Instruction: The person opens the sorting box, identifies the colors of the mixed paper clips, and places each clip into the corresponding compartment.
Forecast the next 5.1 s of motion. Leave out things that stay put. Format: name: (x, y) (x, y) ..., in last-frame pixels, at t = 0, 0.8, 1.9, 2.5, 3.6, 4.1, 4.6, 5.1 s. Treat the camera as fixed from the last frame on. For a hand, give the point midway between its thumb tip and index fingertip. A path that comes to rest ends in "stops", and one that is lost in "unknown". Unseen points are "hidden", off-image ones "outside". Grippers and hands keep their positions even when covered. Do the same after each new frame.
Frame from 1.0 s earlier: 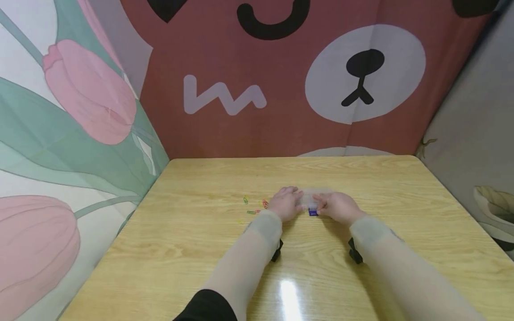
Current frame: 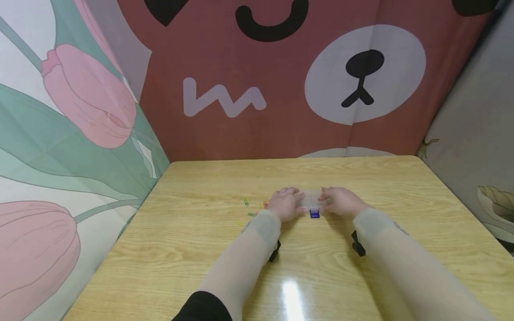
left hand: (309, 201) (307, 202) (301, 201) (300, 200) (299, 196) (296, 193) (297, 195) (298, 199)
right hand: (322, 206) (323, 207) (325, 206) (324, 201) (325, 189) (328, 178) (326, 174) (325, 181)

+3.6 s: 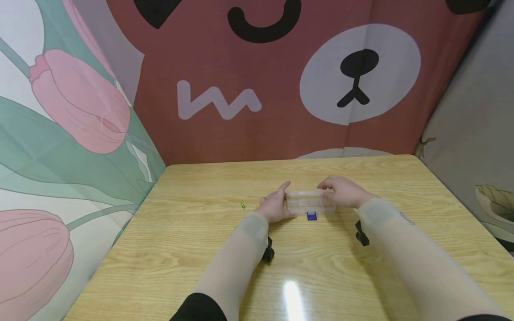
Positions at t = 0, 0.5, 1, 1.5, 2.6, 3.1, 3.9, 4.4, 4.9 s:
left hand: (296, 198) (293, 195) (294, 197) (295, 201) (295, 202) (295, 202) (295, 203) (295, 203) (277, 196)
right hand: (321, 191) (324, 179) (323, 175) (322, 182) (321, 199) (320, 199) (326, 201) unknown

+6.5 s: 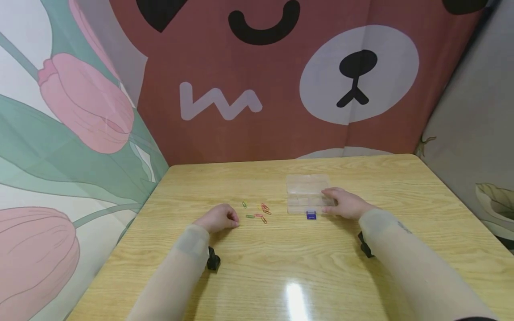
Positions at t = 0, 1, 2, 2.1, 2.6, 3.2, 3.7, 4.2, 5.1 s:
yellow paper clip: (239, 226) (284, 201) (311, 194) (313, 194) (315, 196) (316, 199) (315, 202) (315, 202) hidden
left hand: (240, 224) (283, 202) (309, 194) (311, 195) (314, 195) (316, 197) (315, 196) (307, 194) (272, 195)

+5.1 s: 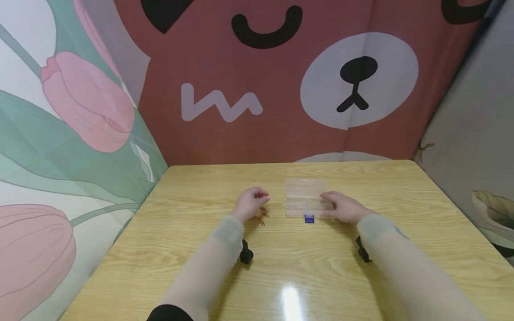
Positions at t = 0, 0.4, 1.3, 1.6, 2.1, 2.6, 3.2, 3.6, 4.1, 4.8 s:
green paper clip: hidden hidden (249, 219) (249, 219) (250, 214) (267, 203) (289, 197) (297, 197) (302, 199) (302, 202)
left hand: (271, 198) (257, 203) (249, 221) (249, 220) (251, 214) (268, 204) (288, 198) (296, 197) (301, 199) (303, 201)

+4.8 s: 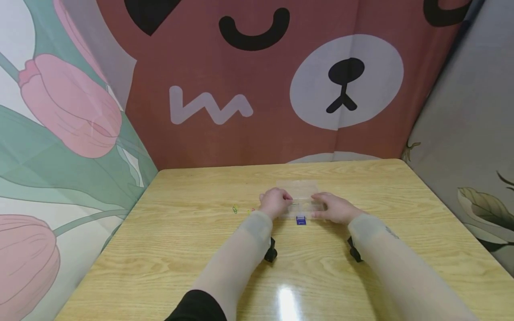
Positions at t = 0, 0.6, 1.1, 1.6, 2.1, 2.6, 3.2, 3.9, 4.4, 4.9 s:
left hand: (295, 202) (292, 201) (285, 199) (268, 199) (250, 201) (235, 205) (236, 209) stops

